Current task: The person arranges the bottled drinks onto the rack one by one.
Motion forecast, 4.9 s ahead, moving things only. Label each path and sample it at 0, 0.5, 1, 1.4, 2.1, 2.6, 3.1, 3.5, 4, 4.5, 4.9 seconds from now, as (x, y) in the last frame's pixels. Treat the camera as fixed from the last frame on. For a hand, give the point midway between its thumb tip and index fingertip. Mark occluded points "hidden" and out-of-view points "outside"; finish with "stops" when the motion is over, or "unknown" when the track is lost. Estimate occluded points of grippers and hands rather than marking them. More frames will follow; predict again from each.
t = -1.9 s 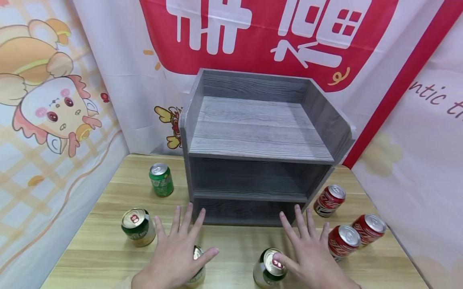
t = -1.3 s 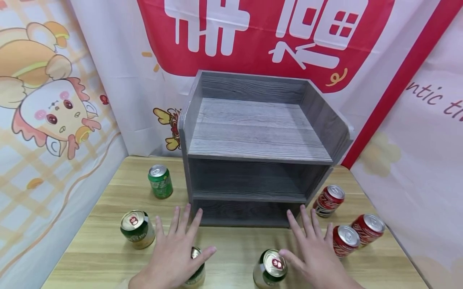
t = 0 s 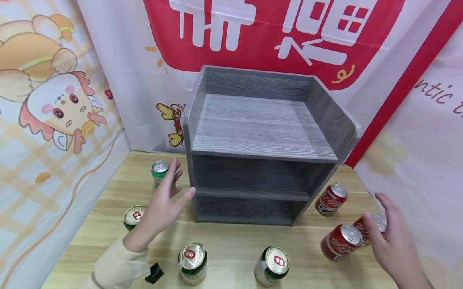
left hand: (181, 171) (194, 169) stops
right hand: (367, 200) (394, 199) (395, 206) (385, 213) (371, 219) (362, 221) (364, 221) (365, 222) (365, 222) (363, 221) (369, 216)

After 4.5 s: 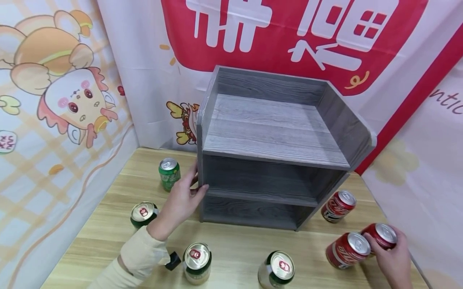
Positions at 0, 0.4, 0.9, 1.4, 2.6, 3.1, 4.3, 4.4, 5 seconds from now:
red cola can with yellow-black pattern: (379, 238) (384, 236) (388, 230) (391, 223) (386, 215) (384, 213) (380, 184) (379, 182) (366, 155)
right hand: (370, 229) (377, 225) (385, 217) (388, 209) (381, 198) (378, 196) (375, 166) (374, 162) (360, 134)

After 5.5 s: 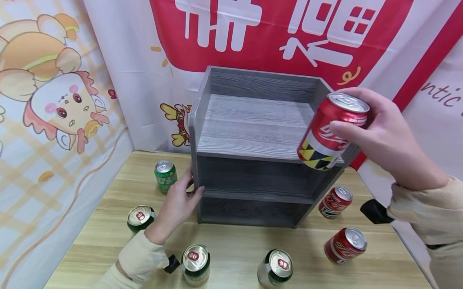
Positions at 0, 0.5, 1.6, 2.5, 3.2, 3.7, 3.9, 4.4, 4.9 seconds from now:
red cola can with yellow-black pattern: (333, 131) (306, 114) (254, 107) (229, 110) (224, 110) stops
right hand: (328, 109) (300, 92) (244, 88) (219, 91) (214, 92) stops

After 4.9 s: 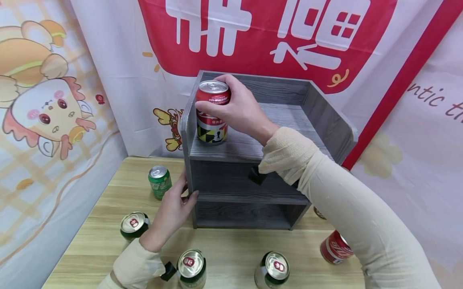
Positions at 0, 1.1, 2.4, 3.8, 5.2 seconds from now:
right hand: (202, 94) (208, 91) (237, 87) (286, 104) (343, 160)

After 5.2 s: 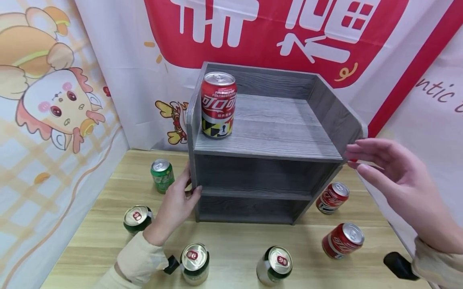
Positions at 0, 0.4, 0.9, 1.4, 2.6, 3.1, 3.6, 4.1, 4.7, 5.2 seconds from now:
right hand: (352, 157) (365, 171) (369, 182) (361, 199) (345, 229) (340, 232) (337, 237) stops

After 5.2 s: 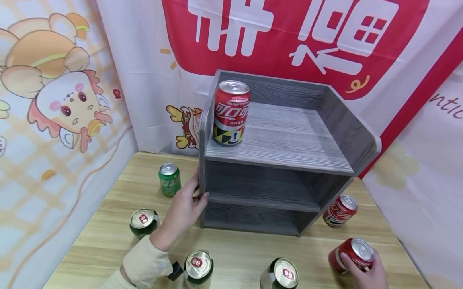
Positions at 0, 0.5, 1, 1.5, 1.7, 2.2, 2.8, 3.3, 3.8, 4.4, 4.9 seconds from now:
red cola can with magenta stripes: (351, 256) (351, 256) (351, 254) (355, 248) (357, 246) (358, 242) (365, 237) (369, 229) (369, 223) (369, 217) (359, 213)
right hand: (346, 249) (346, 249) (347, 246) (352, 242) (353, 239) (355, 233) (358, 226) (362, 220) (363, 210) (363, 203) (354, 200)

